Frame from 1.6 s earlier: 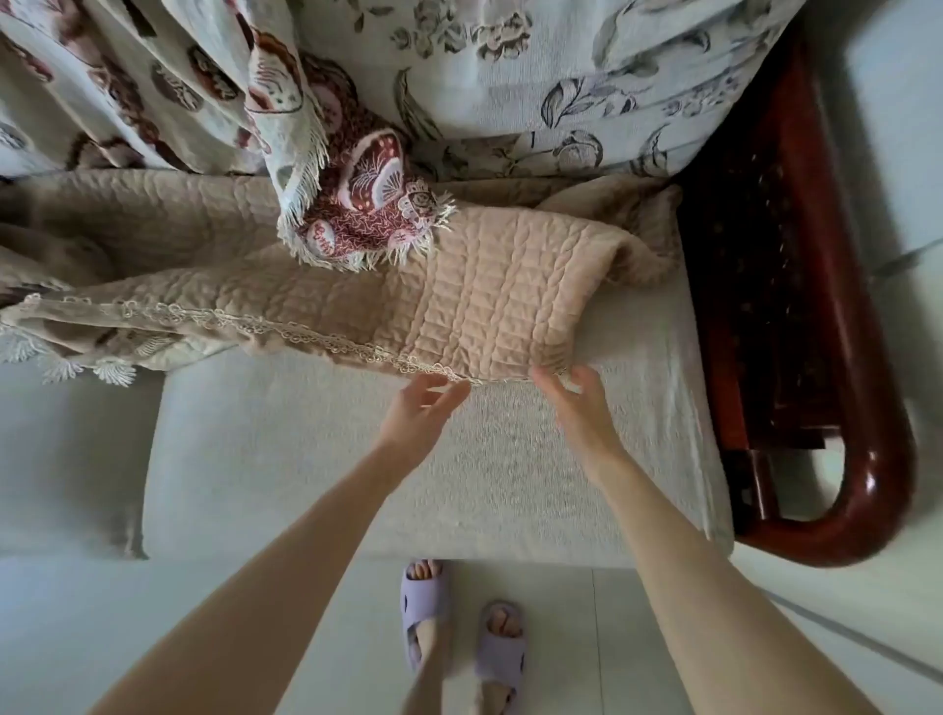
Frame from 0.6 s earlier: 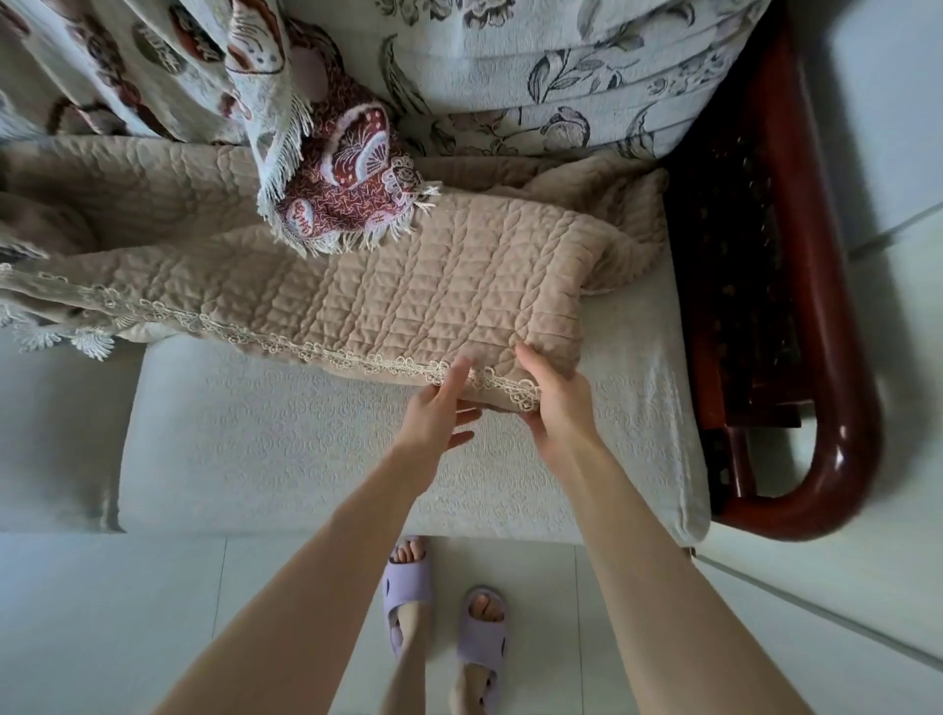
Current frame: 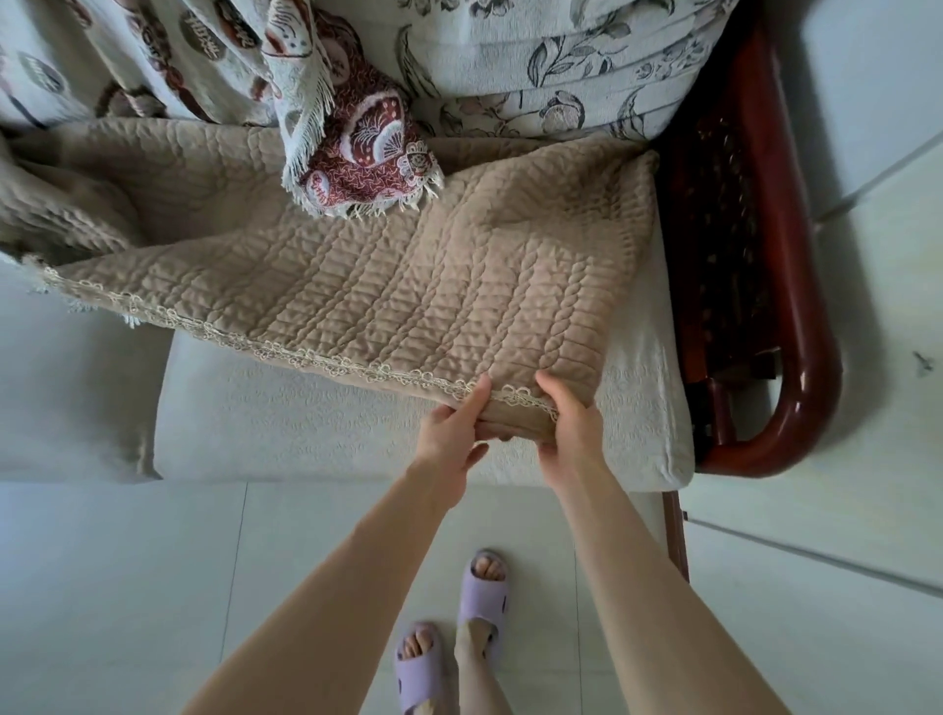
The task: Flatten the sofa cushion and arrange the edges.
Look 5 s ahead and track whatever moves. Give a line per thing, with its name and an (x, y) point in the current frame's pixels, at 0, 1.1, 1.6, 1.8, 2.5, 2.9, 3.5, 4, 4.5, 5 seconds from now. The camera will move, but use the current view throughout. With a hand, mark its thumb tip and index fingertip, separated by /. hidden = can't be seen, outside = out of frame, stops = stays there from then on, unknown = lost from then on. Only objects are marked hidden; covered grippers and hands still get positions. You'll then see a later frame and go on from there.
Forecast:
beige quilted sofa cover with lace trim: (354, 280) (440, 358) (475, 374) (475, 379) (462, 386) (457, 395) (385, 401) (315, 382) (310, 352) (303, 336)
left hand: (492, 381)/(500, 401) (584, 479)/(572, 481) (582, 538)/(573, 546) (596, 551)/(591, 561) (557, 521)/(544, 524) (549, 552)/(540, 563) (504, 574)/(497, 574) (397, 545)/(391, 554) (298, 486)/(302, 492) (242, 447)/(263, 461)
right hand: (527, 376)/(534, 371) (628, 497)/(647, 522) (713, 520)/(710, 519) (710, 546)/(708, 536) (653, 563)/(662, 584) (683, 574)/(683, 591) (546, 583)/(551, 598) (428, 538)/(412, 546) (401, 514)/(403, 519) (322, 497)/(346, 498)

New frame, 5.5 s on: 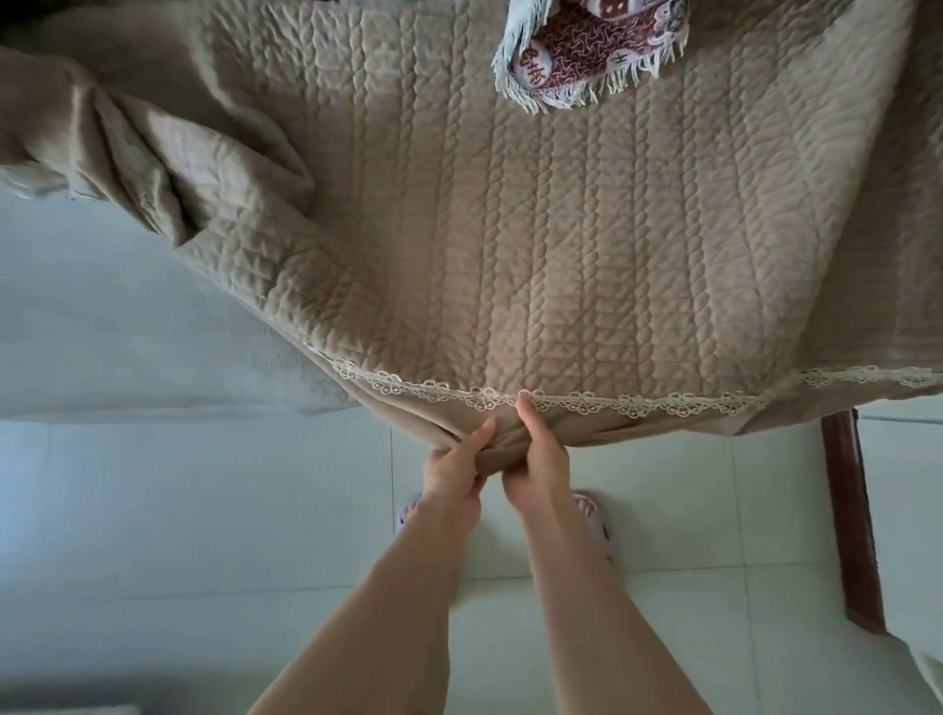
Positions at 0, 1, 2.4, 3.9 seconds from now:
beige quilted sofa cover with lace trim: (516, 221) (405, 224) (243, 237) (84, 226)
left hand: (499, 430)/(493, 429) (328, 355)/(342, 372) (204, 393)/(235, 400) (40, 397)/(87, 398)
right hand: (511, 391)/(505, 404) (469, 403)/(478, 407) (302, 439)/(318, 430) (126, 428)/(165, 423)

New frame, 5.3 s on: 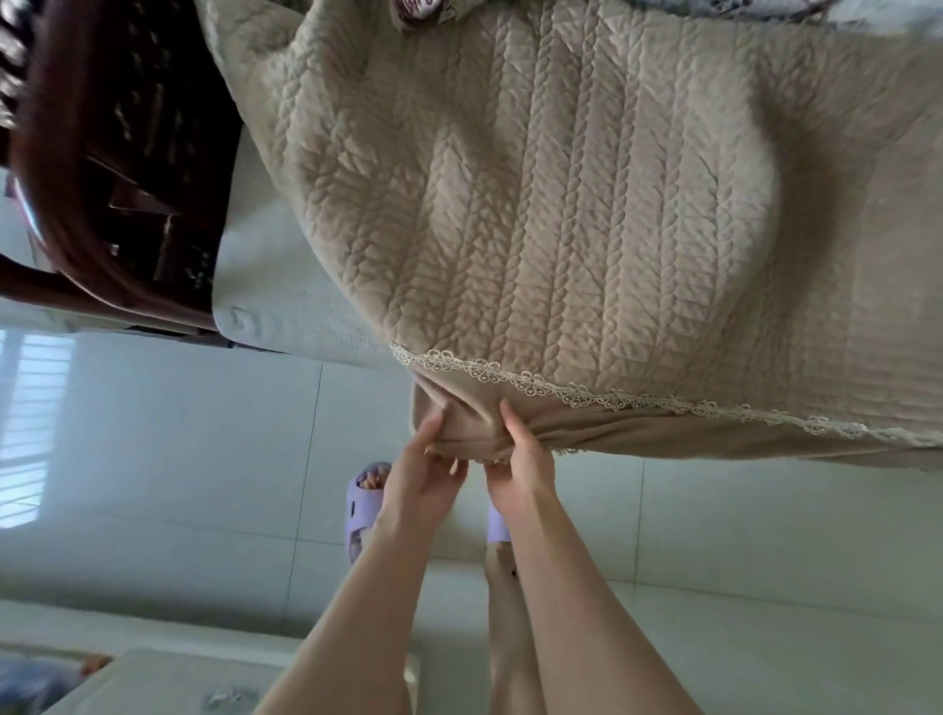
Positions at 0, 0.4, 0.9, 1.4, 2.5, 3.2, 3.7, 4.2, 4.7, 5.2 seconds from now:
beige quilted sofa cover with lace trim: (604, 229) (594, 234) (586, 228) (563, 225) (538, 223) (523, 224) (520, 227) (540, 222) stops
left hand: (450, 415)/(457, 409) (376, 367)/(401, 369) (320, 344)/(362, 351) (267, 417)/(280, 410) (176, 332)/(226, 338) (146, 353)/(142, 360) (204, 384)/(214, 409) (259, 332)/(251, 348) (267, 161)/(257, 191) (233, 84)/(224, 124)
right hand: (491, 402)/(490, 402) (501, 393)/(500, 409) (397, 373)/(409, 379) (295, 370)/(302, 388) (305, 372)/(325, 375) (309, 369)/(327, 379) (325, 386)/(350, 404) (330, 320)/(332, 324) (325, 147)/(347, 161) (297, 53)/(315, 71)

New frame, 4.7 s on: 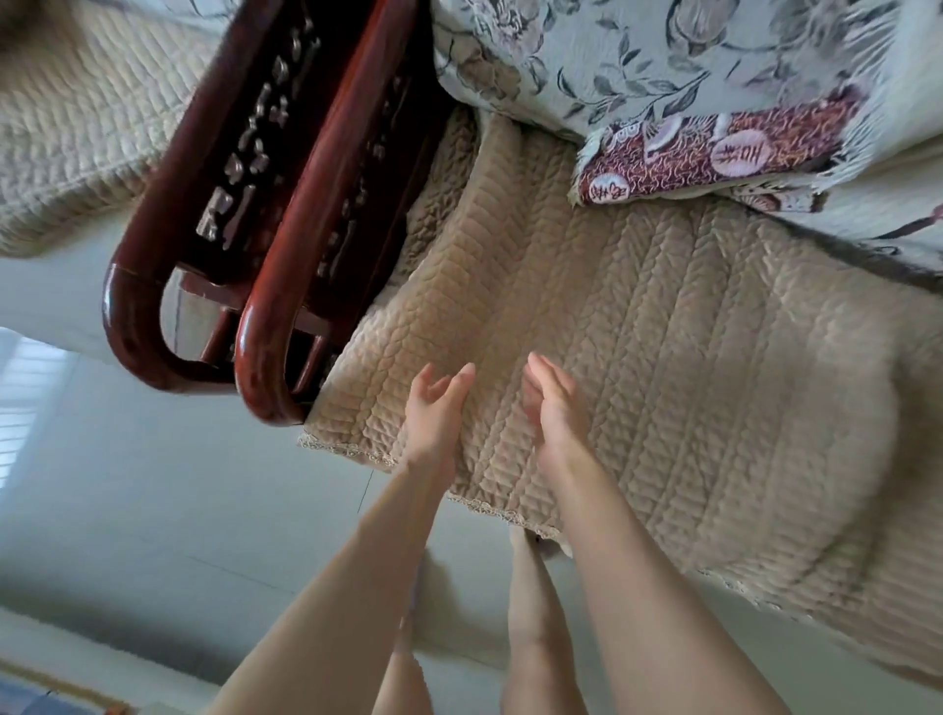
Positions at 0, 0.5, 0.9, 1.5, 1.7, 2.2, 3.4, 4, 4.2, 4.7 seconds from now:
beige quilted sofa cover with lace trim: (648, 376) (648, 376) (648, 376) (584, 370) (579, 370) (567, 353) (577, 355) stops
left hand: (475, 366)/(439, 364) (455, 284)/(422, 296) (418, 247)/(388, 259) (419, 284)/(390, 289) (405, 290)/(398, 293) (378, 268)/(363, 261) (427, 243)/(408, 233) (388, 269)/(371, 228) (419, 274)/(395, 236) (439, 240)/(413, 229)
right hand: (523, 356)/(527, 354) (511, 257)/(512, 260) (460, 170)/(467, 170) (435, 207)/(436, 181) (435, 210)/(430, 189) (384, 138)/(386, 145) (435, 166)/(436, 162) (436, 163)/(434, 150) (438, 189)/(427, 170) (433, 205)/(426, 192)

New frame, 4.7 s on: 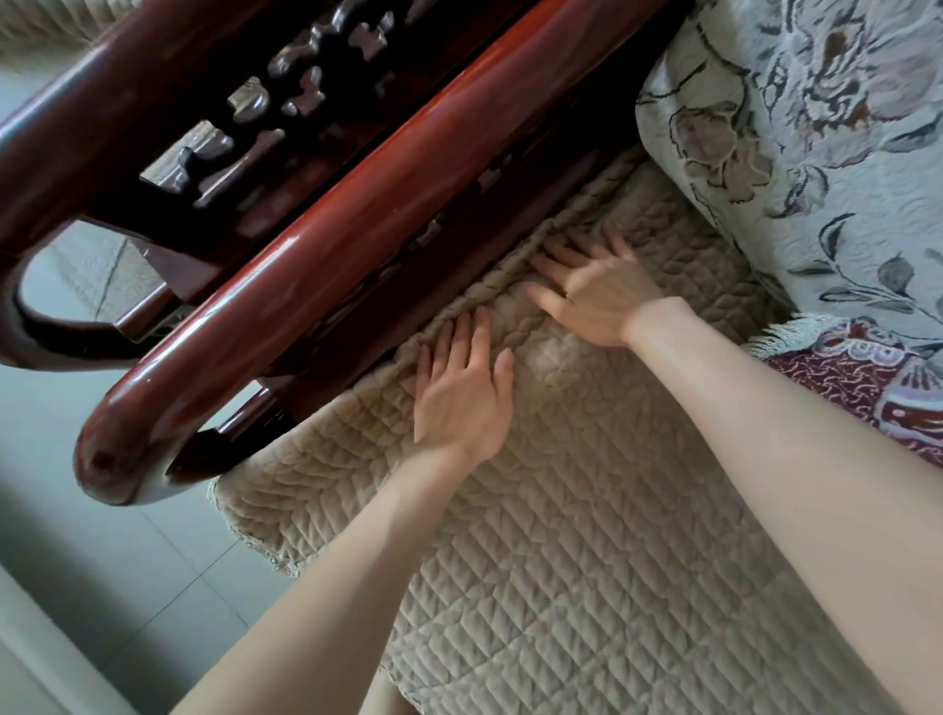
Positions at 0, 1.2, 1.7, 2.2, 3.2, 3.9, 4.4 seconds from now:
beige quilted sofa cover with lace trim: (604, 494) (617, 471) (603, 478) (604, 507) (569, 508) (561, 508) (571, 508)
left hand: (504, 346)/(479, 302) (549, 296)/(490, 269) (530, 383)/(454, 309) (464, 460)/(380, 395) (431, 490)/(350, 403) (413, 492)/(327, 405) (416, 492)/(349, 415)
right hand: (524, 283)/(527, 248) (558, 272)/(575, 210) (529, 253)/(558, 207) (456, 396)/(444, 317) (399, 440)/(396, 347) (397, 469)/(381, 364) (407, 461)/(393, 359)

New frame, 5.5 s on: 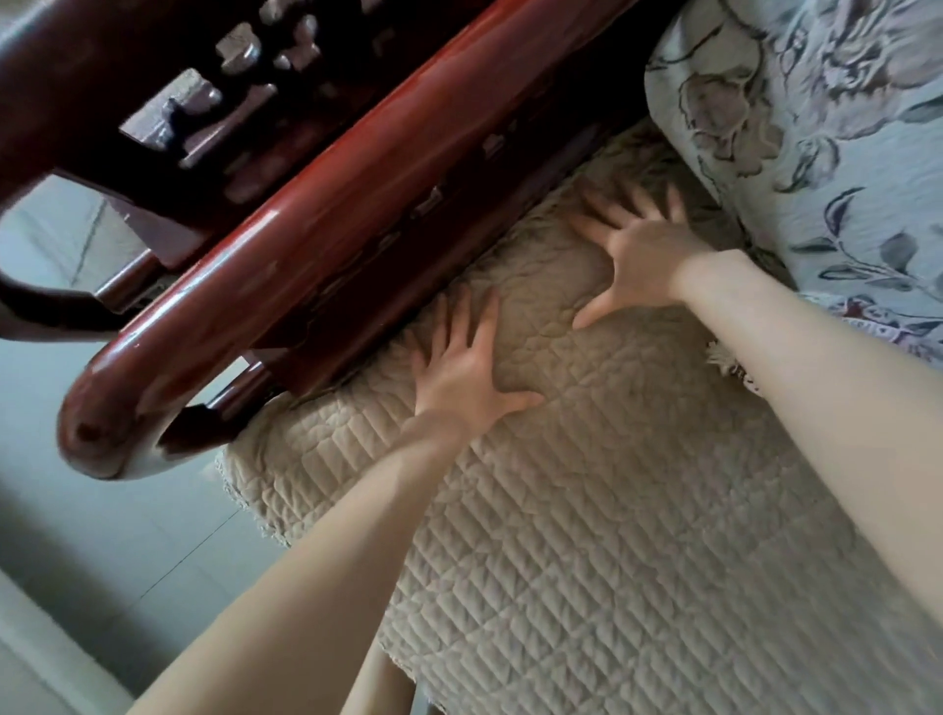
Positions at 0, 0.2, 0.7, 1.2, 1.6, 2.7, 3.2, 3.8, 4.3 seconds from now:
beige quilted sofa cover with lace trim: (619, 479) (610, 460) (627, 459) (623, 448) (597, 466) (551, 497) (556, 507) (612, 533) (627, 564)
left hand: (544, 394)/(487, 279) (551, 385)/(494, 255) (583, 364)/(547, 225) (585, 355)/(544, 220) (504, 406)/(422, 305) (404, 468)/(332, 388) (401, 462)/(332, 387) (451, 510)/(402, 394) (509, 540)/(494, 445)
right hand: (567, 323)/(563, 203) (569, 316)/(561, 195) (586, 270)/(610, 154) (581, 267)/(598, 155) (508, 359)/(496, 238) (409, 443)/(380, 329) (404, 445)/(380, 333) (515, 472)/(525, 351) (570, 546)/(644, 473)

